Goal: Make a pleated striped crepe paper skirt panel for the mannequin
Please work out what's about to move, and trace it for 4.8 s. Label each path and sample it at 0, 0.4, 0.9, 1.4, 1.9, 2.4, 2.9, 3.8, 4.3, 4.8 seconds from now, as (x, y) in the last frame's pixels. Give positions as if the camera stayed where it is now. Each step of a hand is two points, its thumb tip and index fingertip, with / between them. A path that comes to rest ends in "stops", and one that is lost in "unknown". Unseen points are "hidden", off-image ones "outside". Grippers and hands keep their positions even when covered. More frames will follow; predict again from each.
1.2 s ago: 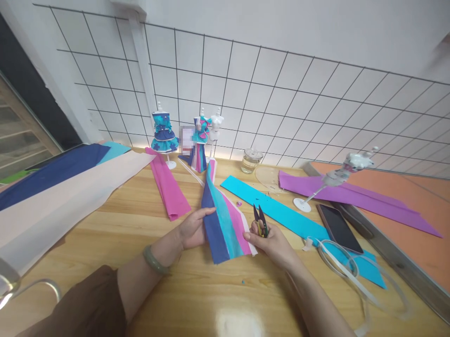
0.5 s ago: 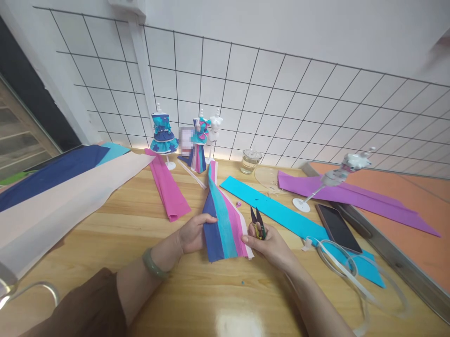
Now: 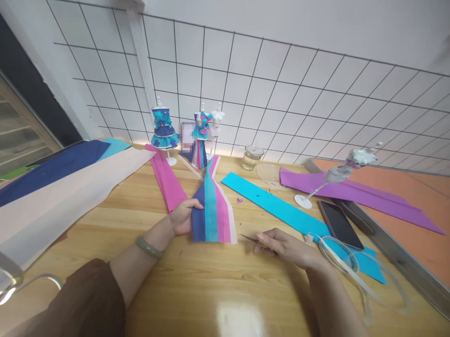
striped crepe paper panel: (213, 208) (216, 212) (217, 214) (216, 211) (217, 212) (223, 208) (218, 203) (214, 194) (211, 193) (217, 196)
black and yellow thread snips: (256, 242) (249, 251) (245, 252) (247, 249) (252, 225) (264, 215) (255, 221) (249, 238) (245, 237) (245, 244)
left hand: (203, 209)/(215, 206) (205, 212)/(217, 211) (206, 215)/(221, 214) (205, 212)/(218, 210) (211, 210)/(224, 213) (245, 275)/(249, 232) (231, 221)/(232, 214) (227, 215)/(225, 213) (225, 214)/(225, 212) (232, 226)/(232, 223)
right hand: (256, 234)/(255, 256) (249, 247)/(249, 269) (244, 249)/(246, 271) (247, 244)/(247, 268) (238, 238)/(252, 238) (248, 221)/(257, 226) (239, 229)/(249, 234) (248, 227)/(241, 247) (246, 230)/(240, 248) (244, 235)/(240, 255)

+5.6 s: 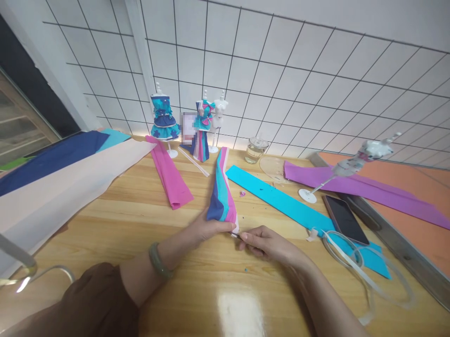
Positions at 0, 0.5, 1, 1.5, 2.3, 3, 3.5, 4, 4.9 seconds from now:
striped crepe paper panel: (221, 192) (221, 192) (220, 191) (220, 190) (210, 181) (206, 177) (210, 181) (245, 218) (262, 197)
black and yellow thread snips: (243, 238) (242, 238) (248, 236) (266, 211) (277, 217) stops
left hand: (236, 226)/(234, 217) (235, 226)/(235, 217) (233, 214)/(231, 209) (232, 210)/(231, 210) (215, 195)/(217, 198) (215, 195)/(216, 197) (222, 199)/(221, 200) (249, 290)/(246, 289) (226, 220)/(226, 223)
right hand: (243, 233)/(241, 253) (242, 235)/(242, 253) (250, 233)/(248, 249) (265, 214)/(267, 210) (225, 248)/(225, 252) (242, 197)/(240, 199) (246, 196)/(244, 202) (254, 192)/(247, 190) (305, 186)/(307, 181)

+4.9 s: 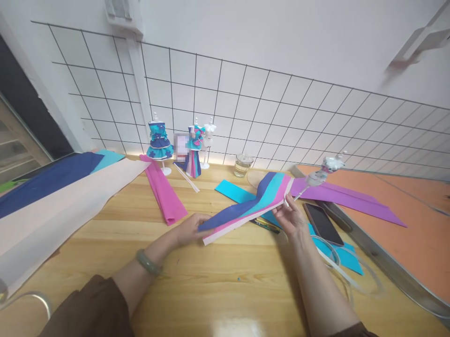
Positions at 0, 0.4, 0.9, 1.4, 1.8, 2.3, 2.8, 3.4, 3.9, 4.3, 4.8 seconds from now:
striped crepe paper panel: (250, 208) (224, 215) (212, 211) (215, 211) (209, 212) (190, 199) (205, 193) (216, 197) (217, 197) (221, 198) (219, 204)
black and yellow thread snips: (266, 225) (266, 225) (266, 225) (266, 225) (266, 225) (266, 225) (266, 225) (253, 221) (244, 221) (250, 218) (246, 220)
left hand: (218, 230)/(219, 234) (190, 236)/(196, 236) (164, 216)/(167, 227) (169, 220)/(172, 225) (154, 213)/(154, 224) (144, 197)/(157, 203) (205, 203)/(207, 198) (225, 220)/(224, 220) (229, 224)/(227, 220) (233, 232)/(233, 221) (207, 200)/(214, 202)
right hand: (285, 196)/(286, 191) (272, 204)/(287, 201) (271, 208)/(284, 202) (275, 208)/(284, 199) (274, 199)/(275, 195) (222, 164)/(222, 162) (236, 179)/(236, 173) (259, 227)/(255, 226) (231, 222)/(237, 232) (236, 219)/(245, 231) (233, 223)/(244, 234)

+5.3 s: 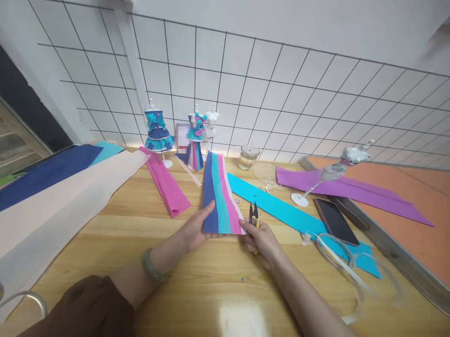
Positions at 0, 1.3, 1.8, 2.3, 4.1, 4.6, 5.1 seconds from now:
striped crepe paper panel: (220, 197) (213, 190) (222, 190) (219, 191) stops
black and yellow thread snips: (254, 218) (244, 232) (252, 224) (251, 224) (239, 243) (242, 240) (242, 240)
left hand: (216, 204)/(227, 205) (230, 215)/(228, 213) (238, 218)/(236, 211) (230, 211)/(234, 218) (235, 213)/(234, 217) (238, 214)/(236, 223) (237, 214)/(234, 215)
right hand: (240, 220)/(248, 228) (246, 215)/(235, 226) (243, 218)/(251, 234) (239, 221)/(239, 231) (242, 224)/(231, 233) stops

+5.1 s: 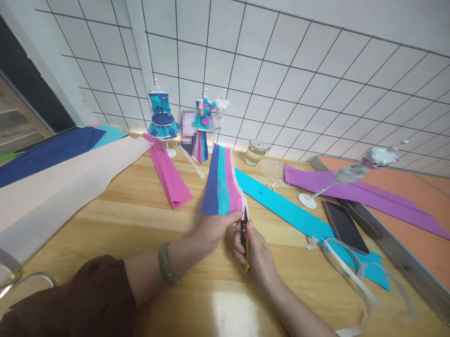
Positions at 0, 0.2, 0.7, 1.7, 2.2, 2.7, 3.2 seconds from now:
left hand: (242, 212)/(238, 213) (241, 212)/(238, 210) (241, 212)/(238, 210) (241, 212)/(240, 208) (241, 213)/(238, 216) (242, 216)/(239, 210) (244, 218)/(241, 225)
right hand: (248, 220)/(236, 232) (249, 220)/(236, 233) (248, 220)/(237, 234) (248, 220)/(239, 234) (248, 220)/(239, 234) (253, 218)/(243, 244) (250, 219)/(241, 247)

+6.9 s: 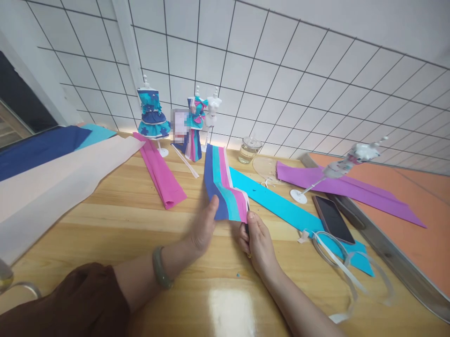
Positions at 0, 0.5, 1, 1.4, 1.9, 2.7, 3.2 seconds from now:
striped crepe paper panel: (222, 187) (217, 191) (215, 192) (214, 189) (215, 188) (219, 194) (220, 196)
black and yellow thread snips: (249, 223) (237, 224) (233, 223) (236, 235) (239, 234) stops
right hand: (250, 213)/(248, 231) (238, 219)/(234, 227) (234, 222)/(231, 233) (238, 220)/(232, 235) (242, 219)/(243, 206) (244, 220)/(243, 204) (245, 218)/(242, 204)

